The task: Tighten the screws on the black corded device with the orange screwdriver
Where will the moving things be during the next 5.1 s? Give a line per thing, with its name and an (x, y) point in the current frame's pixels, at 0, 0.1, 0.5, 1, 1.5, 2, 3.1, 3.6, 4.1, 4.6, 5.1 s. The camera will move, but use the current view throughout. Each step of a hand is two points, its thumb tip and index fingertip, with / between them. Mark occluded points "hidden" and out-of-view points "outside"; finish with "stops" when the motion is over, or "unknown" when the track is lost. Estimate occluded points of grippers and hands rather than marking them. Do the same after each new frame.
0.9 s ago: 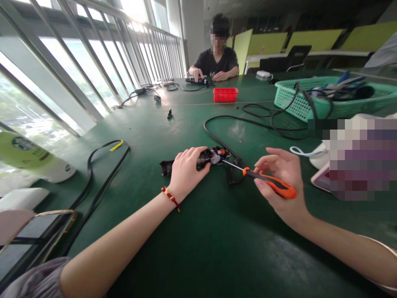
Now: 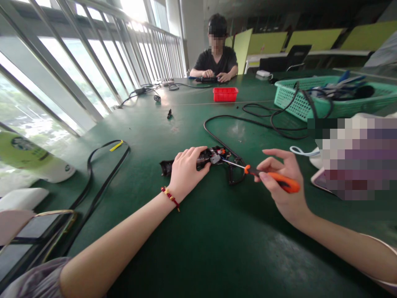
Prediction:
right hand: (258, 173)/(263, 158) (256, 174)/(257, 165) (257, 176)/(261, 162) (256, 178)/(259, 164) (256, 178)/(261, 164) (256, 177)/(259, 165) (257, 176)/(263, 162) (256, 177)/(261, 165) (256, 179)/(256, 179) (255, 183)/(254, 180) (256, 184)/(254, 182)

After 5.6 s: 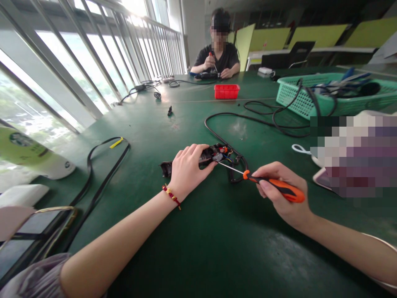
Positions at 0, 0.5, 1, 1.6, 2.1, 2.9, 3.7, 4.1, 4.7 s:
right hand: (257, 182)/(255, 179) (256, 181)/(255, 178) (259, 181)/(257, 179) (257, 181)/(258, 166) (256, 182)/(260, 167) (257, 184)/(260, 164) (259, 184)/(265, 164) (257, 184)/(263, 166) (258, 185)/(259, 165)

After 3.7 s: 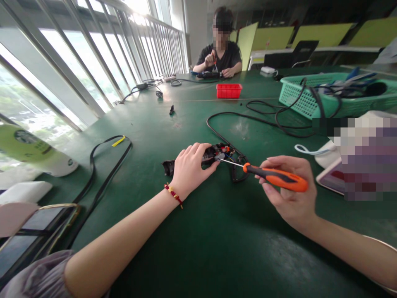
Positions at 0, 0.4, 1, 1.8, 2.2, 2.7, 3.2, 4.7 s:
right hand: (261, 184)/(269, 164) (260, 184)/(267, 165) (260, 185)/(262, 165) (269, 174)/(263, 175) (266, 173)/(261, 175) (269, 173)/(263, 174) (265, 174)/(270, 157) (265, 173)/(273, 154)

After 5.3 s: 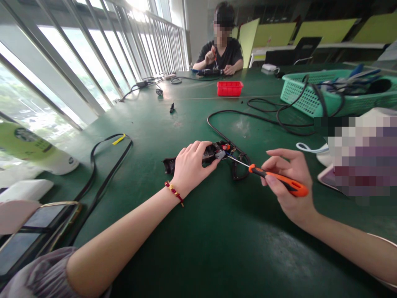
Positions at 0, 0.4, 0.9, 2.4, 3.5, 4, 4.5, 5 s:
orange and black screwdriver: (271, 176) (272, 175) (272, 176) (240, 193) (240, 202) (240, 201) (240, 201) (264, 174)
black corded device: (204, 156) (204, 156) (204, 156) (200, 156) hidden (112, 149) (104, 156) (165, 151)
right hand: (264, 174)/(268, 157) (266, 173)/(273, 154) (260, 176)/(263, 162) (238, 202)/(232, 195) (239, 215)/(230, 207) (239, 214)/(229, 207) (239, 215)/(229, 206) (255, 187)/(248, 175)

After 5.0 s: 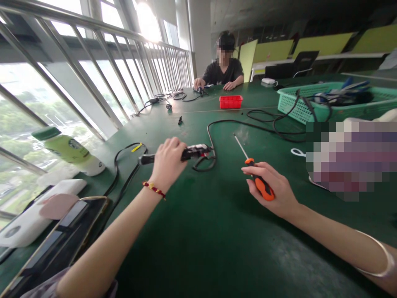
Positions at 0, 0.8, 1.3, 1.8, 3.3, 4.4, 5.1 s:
orange and black screwdriver: (256, 172) (247, 168) (246, 169) (247, 169) (236, 181) stops
black corded device: (176, 155) (216, 156) (216, 156) (216, 156) (212, 160) stops
left hand: (183, 158)/(185, 152) (190, 159)/(191, 150) (167, 160)/(169, 161) (208, 177)/(210, 176) (212, 163)/(213, 163) (207, 186)/(210, 189) (216, 171)/(218, 171)
right hand: (250, 183)/(243, 173) (245, 182)/(237, 167) (245, 183)/(236, 167) (245, 183)/(236, 167) (240, 196)/(226, 181) stops

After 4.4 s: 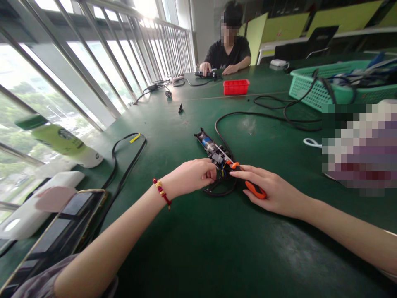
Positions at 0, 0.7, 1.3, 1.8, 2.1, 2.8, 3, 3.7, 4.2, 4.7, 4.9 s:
orange and black screwdriver: (241, 175) (242, 174) (242, 174) (241, 175) (244, 166) (272, 180) (271, 178) (268, 177) stops
black corded device: (214, 151) (214, 151) (214, 152) (214, 151) (214, 150) (205, 154) stops
left hand: (210, 180)/(213, 183) (219, 163)/(221, 164) (220, 166)/(224, 164) (211, 161)/(218, 148) (209, 160)/(213, 140) (208, 160)/(207, 148) stops
right hand: (247, 191)/(231, 176) (247, 191)/(231, 175) (246, 190)/(230, 175) (246, 190)/(230, 175) (248, 183)/(235, 166) (271, 180)/(268, 178) (272, 178)/(268, 176) (269, 179)/(266, 178) stops

